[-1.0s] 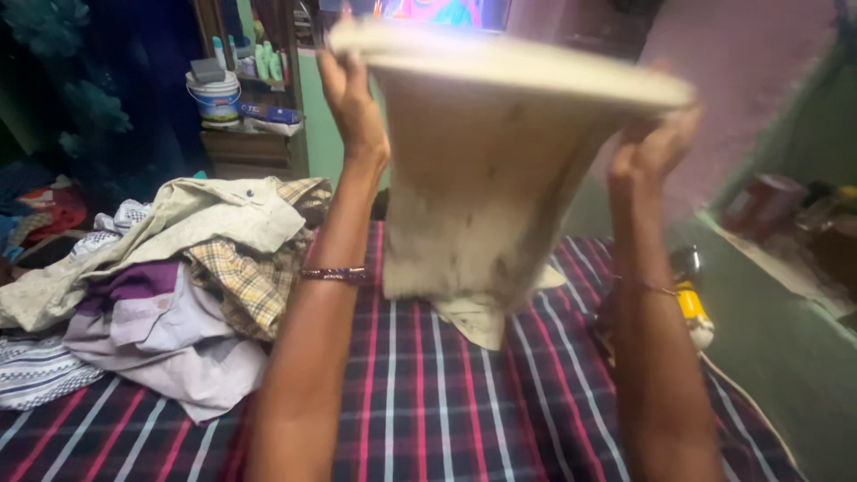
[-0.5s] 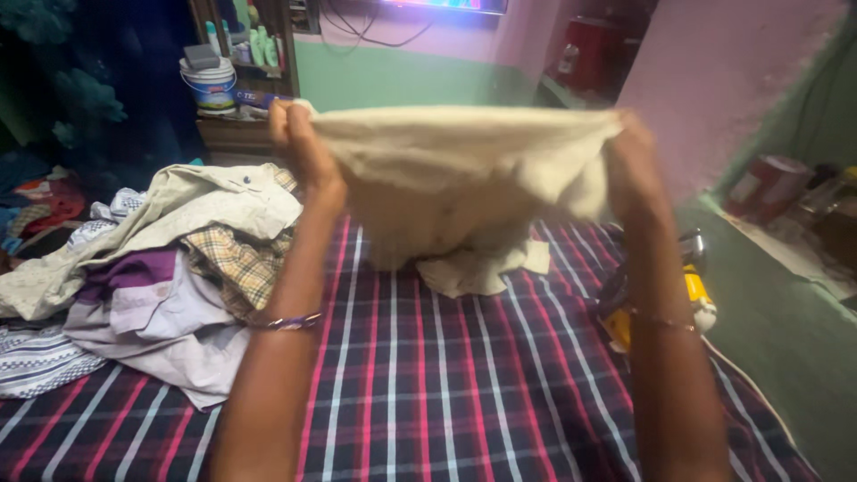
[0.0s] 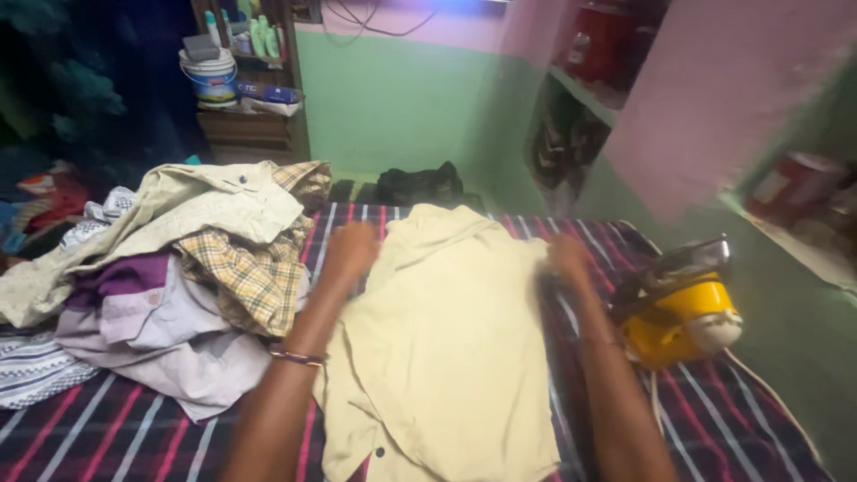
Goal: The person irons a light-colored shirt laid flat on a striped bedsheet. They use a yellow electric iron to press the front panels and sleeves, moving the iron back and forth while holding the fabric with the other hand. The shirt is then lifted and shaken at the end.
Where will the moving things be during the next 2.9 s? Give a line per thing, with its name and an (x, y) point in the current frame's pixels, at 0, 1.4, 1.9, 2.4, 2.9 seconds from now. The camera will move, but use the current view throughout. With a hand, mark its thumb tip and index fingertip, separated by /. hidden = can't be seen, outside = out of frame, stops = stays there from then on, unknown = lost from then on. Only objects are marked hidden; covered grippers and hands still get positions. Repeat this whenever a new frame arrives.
cream shirt: (445, 341) (438, 312) (427, 320) (414, 338) (417, 325)
left hand: (376, 242)/(367, 242) (398, 195)/(392, 196) (366, 207)/(356, 219) (364, 248)/(339, 257) (373, 232)/(375, 227)
right hand: (546, 243)/(549, 237) (523, 178)/(521, 171) (462, 212)/(456, 213) (453, 291)/(444, 264) (585, 159)/(586, 151)

